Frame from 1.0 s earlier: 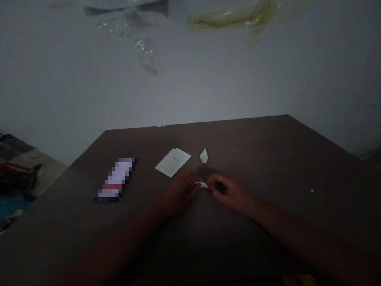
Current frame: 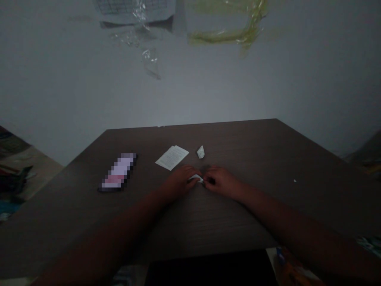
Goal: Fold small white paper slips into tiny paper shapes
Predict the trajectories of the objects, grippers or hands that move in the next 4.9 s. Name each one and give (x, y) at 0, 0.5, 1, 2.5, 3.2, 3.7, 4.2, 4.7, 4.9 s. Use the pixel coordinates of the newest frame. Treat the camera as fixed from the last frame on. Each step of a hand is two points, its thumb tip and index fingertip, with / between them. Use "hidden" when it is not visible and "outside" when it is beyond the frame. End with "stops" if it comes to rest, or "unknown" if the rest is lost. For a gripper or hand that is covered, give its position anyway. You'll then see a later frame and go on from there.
small white paper slip being folded: (198, 178) (200, 177) (200, 177) (205, 179) (201, 175) (201, 178) (202, 165) stops
left hand: (196, 179)/(201, 179) (196, 179)/(200, 180) (198, 176)/(201, 179) (203, 180)/(205, 183) (195, 175)/(198, 178) (199, 177)/(203, 180) (192, 167)/(192, 169) (193, 169)/(192, 171) (193, 170)/(193, 169)
right hand: (204, 184)/(205, 186) (205, 181)/(207, 182) (208, 177)/(209, 179) (209, 179)/(209, 181) (214, 171)/(214, 172) (205, 179)/(206, 181) (211, 168)/(212, 171) stops

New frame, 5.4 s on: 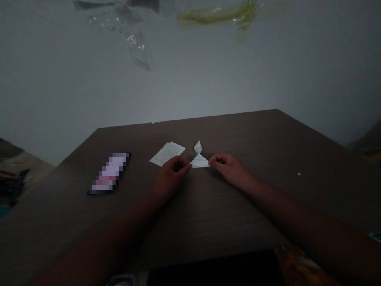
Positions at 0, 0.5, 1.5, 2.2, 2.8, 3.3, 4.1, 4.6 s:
small white paper slip being folded: (200, 162) (201, 162) (199, 163) (200, 173) (200, 174) (201, 175) (200, 177) (203, 177)
left hand: (191, 165)/(187, 168) (195, 166)/(193, 167) (194, 169)/(188, 168) (194, 180)/(196, 184) (194, 182)/(194, 187) (193, 179)/(194, 184) (200, 186)/(195, 184) (198, 180)/(200, 178)
right hand: (208, 163)/(210, 168) (210, 161)/(211, 166) (209, 162)/(210, 167) (208, 170)/(208, 172) (209, 173)/(210, 176) (210, 174)/(210, 178) (208, 178)/(207, 177) (207, 180)/(205, 178)

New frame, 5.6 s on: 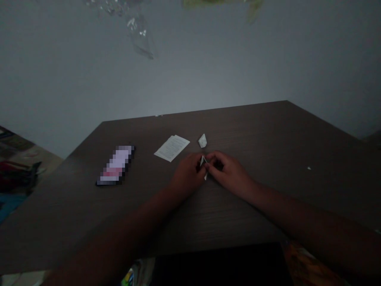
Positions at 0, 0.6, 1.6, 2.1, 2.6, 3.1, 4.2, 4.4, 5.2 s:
small white paper slip being folded: (204, 166) (208, 168) (208, 170) (209, 170) (208, 173) (207, 173) (204, 169) (204, 169) (200, 174)
left hand: (202, 166)/(206, 163) (202, 169)/(208, 164) (200, 175)/(210, 171) (200, 173)/(208, 173) (200, 175)/(207, 170) (200, 167)/(206, 167) (200, 165)/(202, 166) (198, 164)/(202, 163) (193, 166)/(196, 167)
right hand: (204, 166)/(203, 162) (210, 165)/(207, 166) (211, 168)/(209, 172) (209, 175)/(209, 170) (211, 172)/(208, 172) (213, 176)/(206, 171) (210, 172)/(209, 169) (207, 175)/(204, 169) (203, 182)/(202, 174)

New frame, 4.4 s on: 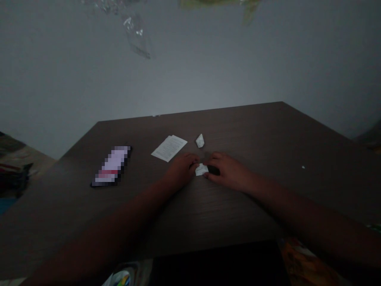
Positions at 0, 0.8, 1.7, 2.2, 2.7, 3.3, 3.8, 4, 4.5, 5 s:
small white paper slip being folded: (201, 169) (197, 174) (200, 183) (201, 180) (202, 182) (203, 168) (203, 169) (205, 172) (206, 174) (206, 175)
left hand: (195, 164)/(199, 163) (190, 167)/(194, 167) (196, 190)/(196, 180) (194, 181)/(192, 183) (194, 179)/(193, 183) (191, 172)/(196, 173) (196, 171)/(193, 175) (197, 172)/(192, 178) (200, 171)/(192, 179) (203, 173)/(194, 180)
right hand: (204, 175)/(201, 169) (200, 182)/(199, 174) (206, 181)/(201, 182) (207, 177)/(206, 183) (208, 176)/(208, 182) (210, 165)/(206, 172) (209, 164)/(209, 172) (210, 166)/(210, 173) (209, 168)/(209, 174) (202, 168)/(203, 177)

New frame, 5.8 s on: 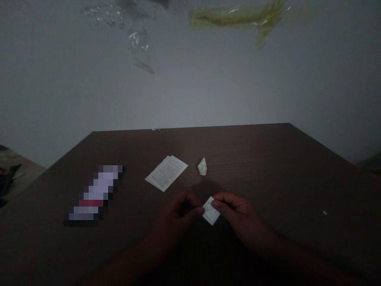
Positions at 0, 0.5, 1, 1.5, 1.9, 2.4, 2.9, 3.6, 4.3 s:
small white paper slip being folded: (211, 211) (211, 212) (203, 212) (208, 215) (206, 217) stops
left hand: (203, 209)/(195, 210) (204, 210)/(199, 212) (200, 204)/(197, 210) (200, 204)/(197, 211) (194, 210)/(196, 215) (193, 213)/(199, 211) (193, 213)/(197, 217) (197, 225)/(200, 218) (196, 227)/(199, 219)
right hand: (207, 201)/(207, 210) (206, 199)/(208, 211) (207, 207)/(206, 212) (208, 203)/(210, 211) (205, 208)/(207, 209) (203, 212)/(205, 216) (201, 225)/(202, 213) (207, 212)/(205, 216) (206, 210)/(207, 213)

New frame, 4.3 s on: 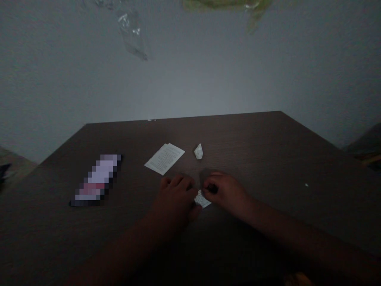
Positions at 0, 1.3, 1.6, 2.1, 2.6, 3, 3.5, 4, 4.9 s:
small white paper slip being folded: (202, 199) (202, 196) (202, 198) (203, 196) (203, 195) (207, 176) (201, 187) stops
left hand: (193, 205)/(196, 199) (195, 203)/(197, 196) (195, 204)/(196, 197) (196, 202)/(196, 194) (194, 200)/(198, 191) (192, 186)/(198, 173) (196, 194)/(200, 183) (193, 190)/(199, 188) (190, 192)/(197, 187)
right hand: (202, 191)/(204, 193) (203, 195)/(206, 187) (204, 190)/(205, 186) (208, 181)/(203, 183) (206, 190)/(206, 188) (209, 177)/(211, 178) (206, 194)/(201, 191) (209, 188)/(202, 192) (206, 187)/(200, 190)

